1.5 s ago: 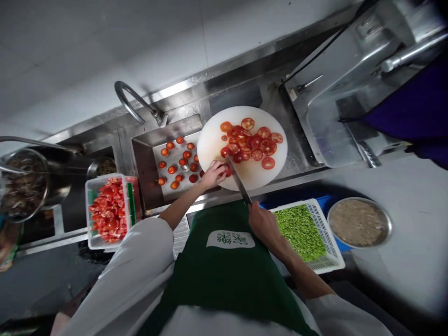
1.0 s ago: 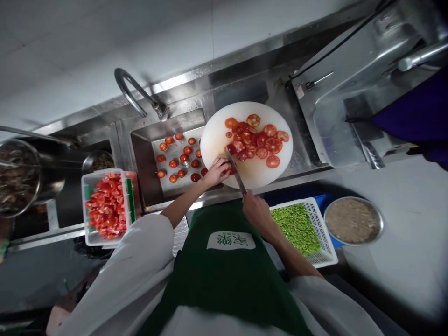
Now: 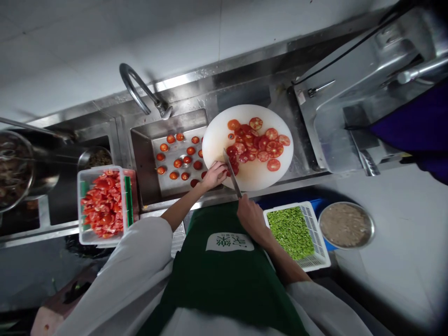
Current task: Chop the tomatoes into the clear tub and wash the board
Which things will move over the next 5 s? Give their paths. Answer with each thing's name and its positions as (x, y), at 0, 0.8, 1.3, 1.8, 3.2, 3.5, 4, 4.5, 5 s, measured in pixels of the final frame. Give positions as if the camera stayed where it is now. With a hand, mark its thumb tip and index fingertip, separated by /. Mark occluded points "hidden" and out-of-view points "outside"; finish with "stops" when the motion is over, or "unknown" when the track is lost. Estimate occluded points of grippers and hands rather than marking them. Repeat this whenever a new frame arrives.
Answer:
steel cleaver with black handle: (234, 179) (262, 198) (241, 190) (197, 188) (247, 188) (243, 178) (240, 166) (236, 169) (236, 177)
red tomato: (226, 171) (234, 169) (240, 172) (181, 175) hidden hidden hidden hidden hidden
red tomato: hidden hidden hidden hidden hidden (190, 174) (218, 166) (227, 170) (222, 174)
left hand: (226, 171)/(228, 171) (241, 174)/(241, 164) (246, 174)/(245, 168) (187, 172)/(181, 167) unknown
right hand: (243, 201)/(241, 200) (263, 210)/(268, 221) (239, 198)/(244, 207) (201, 201)/(203, 206) (253, 203)/(259, 208) (251, 189)/(254, 194) (252, 180)/(253, 182) (252, 186)/(249, 186) (259, 197)/(254, 195)

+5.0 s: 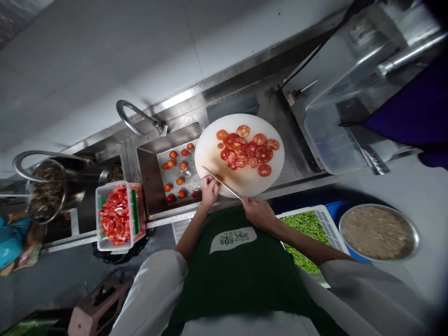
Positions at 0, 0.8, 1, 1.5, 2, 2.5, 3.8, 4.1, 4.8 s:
steel cleaver with black handle: (226, 186) (241, 190) (251, 179) (241, 187) (242, 191) (257, 192) (258, 202) (266, 199) (246, 186)
red tomato: (214, 184) (217, 179) (218, 177) (220, 178) (222, 178) (222, 178) (225, 179) stops
left hand: (217, 183)/(219, 181) (219, 182)/(218, 177) (223, 181)/(222, 172) (219, 180)/(221, 180) (219, 180)/(221, 179) (224, 182)/(226, 173) (230, 185)/(227, 176) (233, 179)/(232, 174) (228, 182)/(231, 180)
right hand: (248, 206)/(245, 203) (258, 206)/(259, 207) (266, 198)/(266, 199) (262, 207)/(261, 209) (261, 209)/(256, 208) (274, 211)/(277, 214) (280, 223)/(282, 225) (284, 217)/(286, 222) (247, 195)/(253, 204)

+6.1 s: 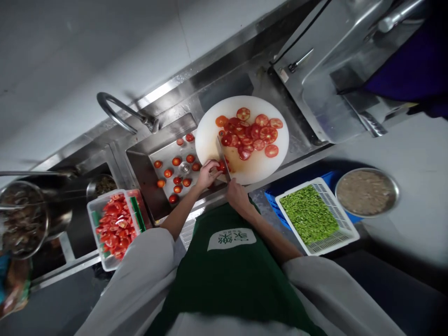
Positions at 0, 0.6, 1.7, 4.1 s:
steel cleaver with black handle: (225, 163) (268, 168) (214, 191) (233, 160)
red tomato: (220, 166) (230, 164) (198, 179) hidden
left hand: (223, 172)/(219, 169) (238, 167)/(235, 159) (203, 176)/(199, 171) unknown
right hand: (232, 190)/(230, 187) (272, 184)/(275, 190) (221, 205)/(225, 208) (253, 174)/(250, 175)

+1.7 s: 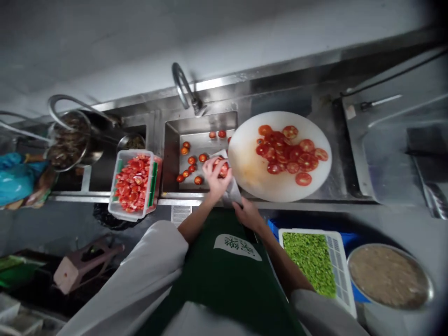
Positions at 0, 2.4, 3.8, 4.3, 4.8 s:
steel cleaver with black handle: (230, 187) (261, 167) (261, 184) (269, 169) (266, 181)
right hand: (232, 202)/(234, 206) (276, 189)/(271, 188) (281, 205)/(273, 202) (282, 184)/(281, 187) (292, 205)/(284, 204)

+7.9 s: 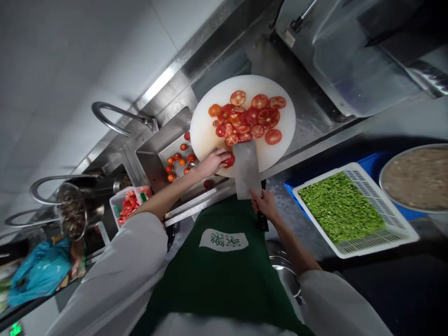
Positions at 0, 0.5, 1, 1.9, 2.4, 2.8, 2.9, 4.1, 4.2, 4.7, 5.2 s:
steel cleaver with black handle: (248, 174) (236, 168) (231, 171) (265, 176) (260, 167) (257, 151) (251, 149) (216, 154) (221, 144) (231, 157) (230, 160)
left hand: (227, 163)/(232, 158) (226, 163)/(231, 159) (228, 164)/(232, 157) (228, 164)/(231, 155) (231, 162)/(224, 156) (229, 163)/(224, 162) (228, 164)/(225, 164) (221, 170)/(220, 170) (214, 172)/(215, 171) (216, 161)/(218, 162) (227, 156)/(230, 157)
right hand: (247, 186)/(255, 193) (234, 185)/(242, 192) (229, 182)/(236, 189) (266, 193)/(274, 204) (279, 184)/(284, 187) (285, 158)/(293, 159) (282, 153)/(288, 152) (246, 153)/(249, 152) (250, 152)/(254, 152) (244, 178)/(247, 181) (240, 184)/(244, 186)

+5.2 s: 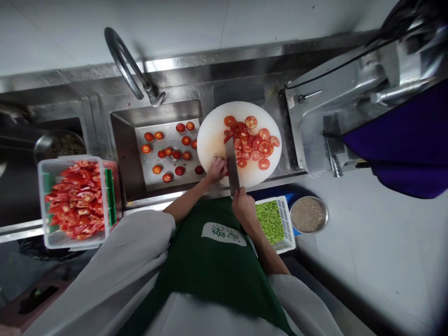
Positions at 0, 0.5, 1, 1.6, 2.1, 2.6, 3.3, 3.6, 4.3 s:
steel cleaver with black handle: (232, 169) (229, 156) (258, 191) (234, 188) (213, 185) (206, 182) (195, 178) hidden hidden
red tomato: (225, 168) (223, 167) (228, 163) (228, 168) (206, 166) (81, 218) hidden hidden hidden
left hand: (226, 164)/(228, 166) (222, 161)/(222, 164) (234, 167)/(232, 155) (235, 172)/(234, 164) (211, 167)/(209, 160) (75, 205)/(70, 201) (84, 186)/(84, 181) (98, 216)/(95, 208) (102, 171)/(97, 167)
right hand: (236, 192)/(236, 195) (233, 178)/(233, 180) (256, 205)/(259, 217) (229, 200)/(232, 207) (209, 201)/(213, 204) unknown

